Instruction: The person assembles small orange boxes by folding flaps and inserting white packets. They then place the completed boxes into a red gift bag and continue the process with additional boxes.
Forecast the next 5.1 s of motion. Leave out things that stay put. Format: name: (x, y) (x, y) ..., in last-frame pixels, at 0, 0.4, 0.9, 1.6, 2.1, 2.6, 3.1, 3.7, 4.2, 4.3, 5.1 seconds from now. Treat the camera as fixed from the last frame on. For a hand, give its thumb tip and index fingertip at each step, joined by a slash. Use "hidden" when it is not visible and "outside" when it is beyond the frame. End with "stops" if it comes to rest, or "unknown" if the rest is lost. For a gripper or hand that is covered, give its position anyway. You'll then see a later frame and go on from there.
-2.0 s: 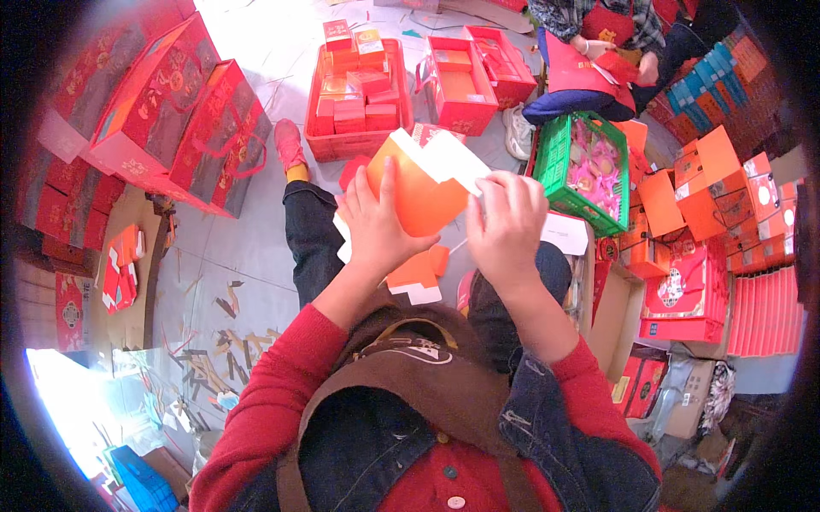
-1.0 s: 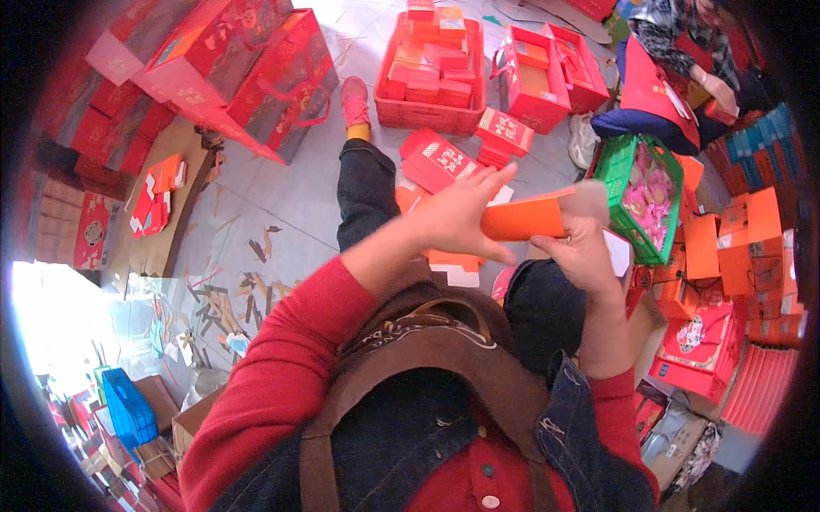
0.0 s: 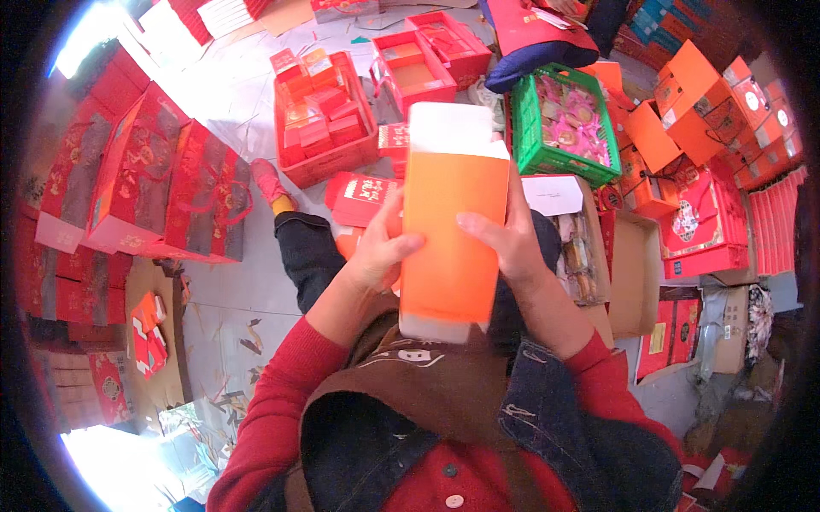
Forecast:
orange folding box: (452, 233) (475, 272) (470, 252) (456, 277) (438, 277) (435, 283) (428, 282) (426, 285) (425, 282) (427, 282) (424, 290)
left hand: (421, 236)/(421, 181) (463, 226)/(458, 195) (451, 206)/(442, 171) (444, 249)/(437, 215) (443, 246)/(427, 189) (443, 249)/(435, 188) (438, 241)/(438, 191) (438, 244)/(438, 194) (422, 231)/(422, 203) (424, 232)/(422, 201) (428, 243)/(429, 217)
right hand: (456, 221)/(490, 140) (496, 222)/(490, 198) (512, 198)/(508, 187) (572, 178)/(526, 146) (477, 231)/(459, 195) (465, 233)/(452, 197) (464, 231)/(457, 202) (458, 230)/(454, 204) (477, 226)/(468, 208) (474, 225)/(466, 208) (476, 242)/(466, 224)

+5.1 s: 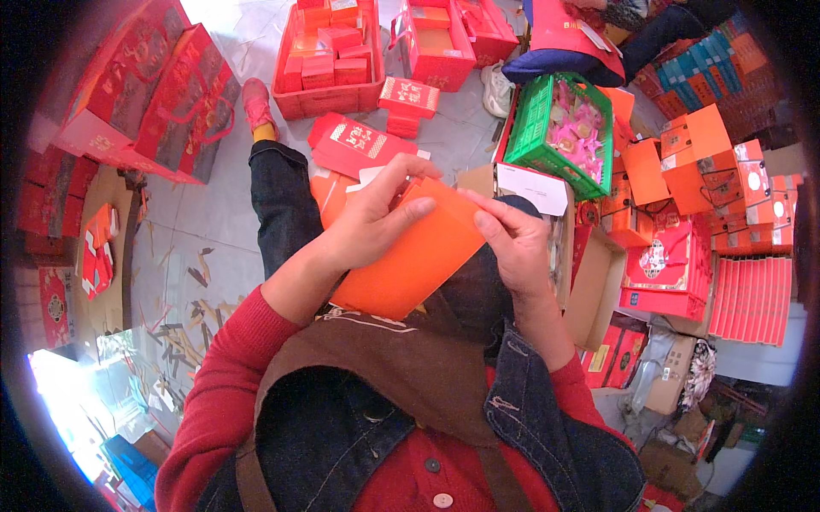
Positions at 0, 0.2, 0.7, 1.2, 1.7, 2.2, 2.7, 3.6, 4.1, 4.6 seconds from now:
orange folding box: (410, 252) (409, 254) (411, 250) (416, 252) (415, 256) (411, 260) (405, 261) (400, 241) (394, 247) (405, 247)
left hand: (429, 202)/(435, 176) (427, 204)/(435, 178) (425, 201)/(435, 164) (432, 224)/(419, 187) (440, 231)/(413, 208) (432, 226)/(434, 194) (428, 219)/(429, 197) (423, 203)/(424, 171) (426, 219)/(427, 180) (429, 284)/(422, 197)
right hand: (475, 215)/(468, 194) (473, 211)/(464, 191) (475, 212)/(467, 192) (461, 212)/(458, 183) (450, 210)/(454, 199) (467, 231)/(470, 219) (465, 226)/(464, 220) (464, 222)/(467, 191) (475, 229)/(453, 187) (459, 236)/(448, 210)

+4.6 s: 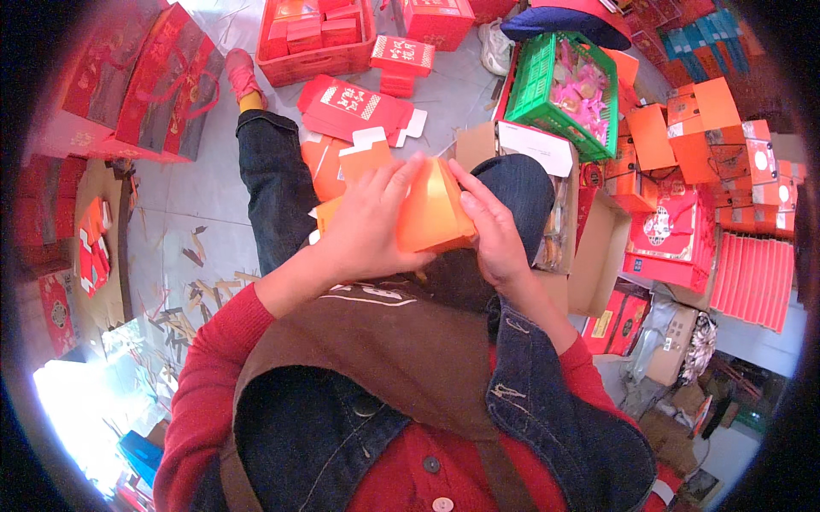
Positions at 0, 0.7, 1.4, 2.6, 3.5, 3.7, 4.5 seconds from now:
orange folding box: (404, 211) (406, 237) (395, 247) (386, 244) (376, 241) (412, 189) (375, 181)
left hand: (430, 250)/(421, 155) (421, 273)/(436, 203) (415, 283)/(441, 228) (412, 275)/(408, 191) (418, 259)/(411, 183) (401, 259)/(401, 205) (370, 227)/(359, 187)
right hand: (462, 197)/(450, 169) (451, 225)/(447, 190) (447, 233)/(448, 202) (407, 285)/(441, 208) (417, 244)/(440, 198) (467, 213)/(481, 183) (495, 263)/(502, 260)

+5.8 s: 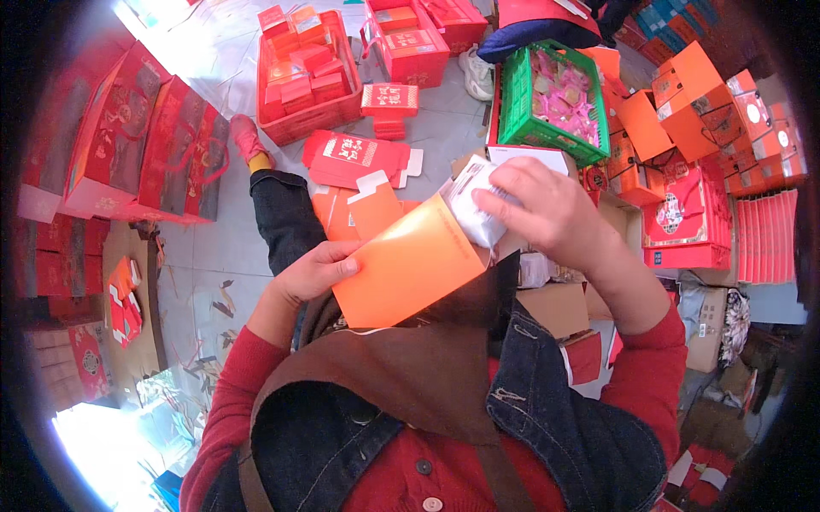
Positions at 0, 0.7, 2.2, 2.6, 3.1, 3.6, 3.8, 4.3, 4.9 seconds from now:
orange folding box: (410, 262) (408, 254) (489, 275) stops
white wrapped packet: (479, 205) (462, 193) hidden hidden hidden hidden hidden hidden hidden
left hand: (358, 263)/(381, 250) (361, 260)/(376, 233) (486, 238)/(489, 211) (488, 242)/(484, 191) (488, 235)/(494, 215) (484, 241)/(494, 218) (490, 241)/(487, 198) (490, 246)/(484, 210) (490, 247)/(486, 216)
right hand: (509, 217)/(490, 195) (506, 196)/(493, 167) (567, 189)/(531, 198) (514, 238)/(507, 214) (507, 236)/(503, 217) (522, 234)/(517, 224) (515, 232)/(508, 222) (528, 231)/(519, 218) (526, 236)/(523, 226)

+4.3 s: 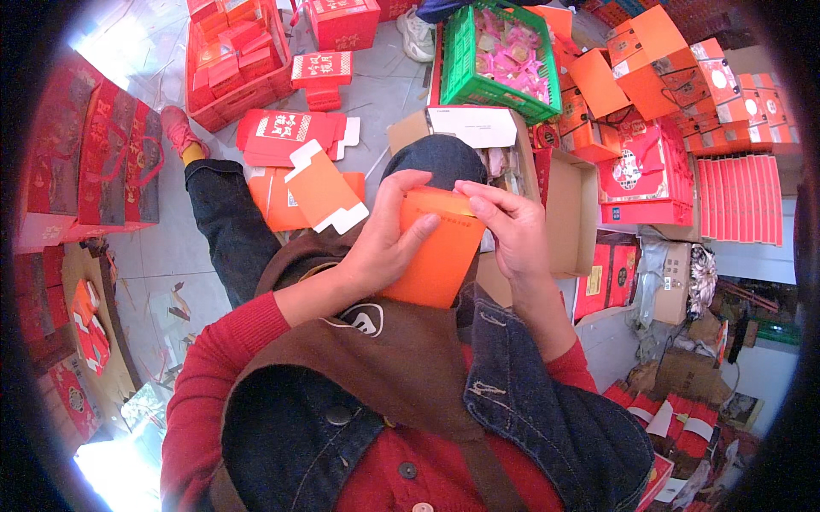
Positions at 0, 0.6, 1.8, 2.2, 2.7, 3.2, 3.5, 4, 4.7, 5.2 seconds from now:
orange folding box: (433, 250) (430, 251) (417, 252) (410, 257) (404, 259) (304, 176) (336, 143) (285, 126) stops
orange folding box: (323, 188) (323, 188) (323, 188) (323, 188) (323, 188) (323, 188) (327, 206) (330, 215) (347, 195) (343, 200)
left hand: (432, 219)/(422, 180) (432, 221)/(424, 187) (421, 212)/(416, 191) (425, 224)/(419, 189) (421, 245)/(398, 181) (308, 156)/(283, 144) (297, 201)/(288, 204) (303, 210)/(293, 215) (329, 185)/(325, 179) (313, 290)/(335, 190)
right hand: (474, 200)/(463, 186) (473, 206)/(468, 194) (467, 212)/(466, 205) (464, 216)/(464, 213) (467, 214)/(462, 211) (351, 172)/(349, 162) (348, 153)/(352, 152) (329, 154)/(334, 156) (335, 160)/(331, 144) (360, 237)/(359, 219)

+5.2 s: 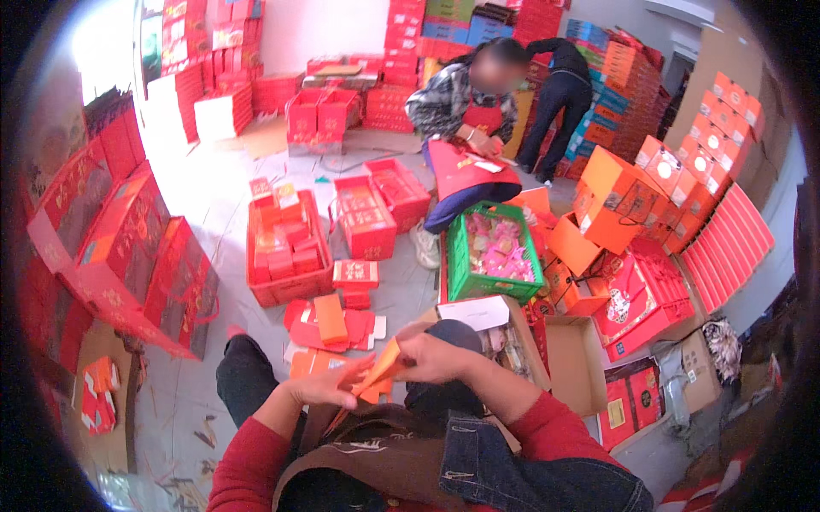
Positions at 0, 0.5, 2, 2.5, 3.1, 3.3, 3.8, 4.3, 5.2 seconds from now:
orange folding box: (381, 367) (381, 382) (376, 375) (384, 378) (388, 378) (386, 379) (385, 384) (378, 383) (307, 370)
left hand: (362, 408)/(378, 353) (378, 420)/(394, 344) (350, 335)/(325, 315) (362, 346)/(343, 314) (364, 348)/(343, 317) (361, 341)/(344, 317) (360, 343)/(349, 327) (358, 343)/(347, 329) (259, 324)/(255, 324)
right hand: (396, 379)/(394, 369) (432, 393)/(421, 377) (358, 317)/(349, 312) (361, 332)/(349, 313) (358, 330)/(348, 313) (355, 328)/(350, 318) (369, 327)/(363, 321) (375, 318)/(365, 316) (384, 273)/(401, 260)

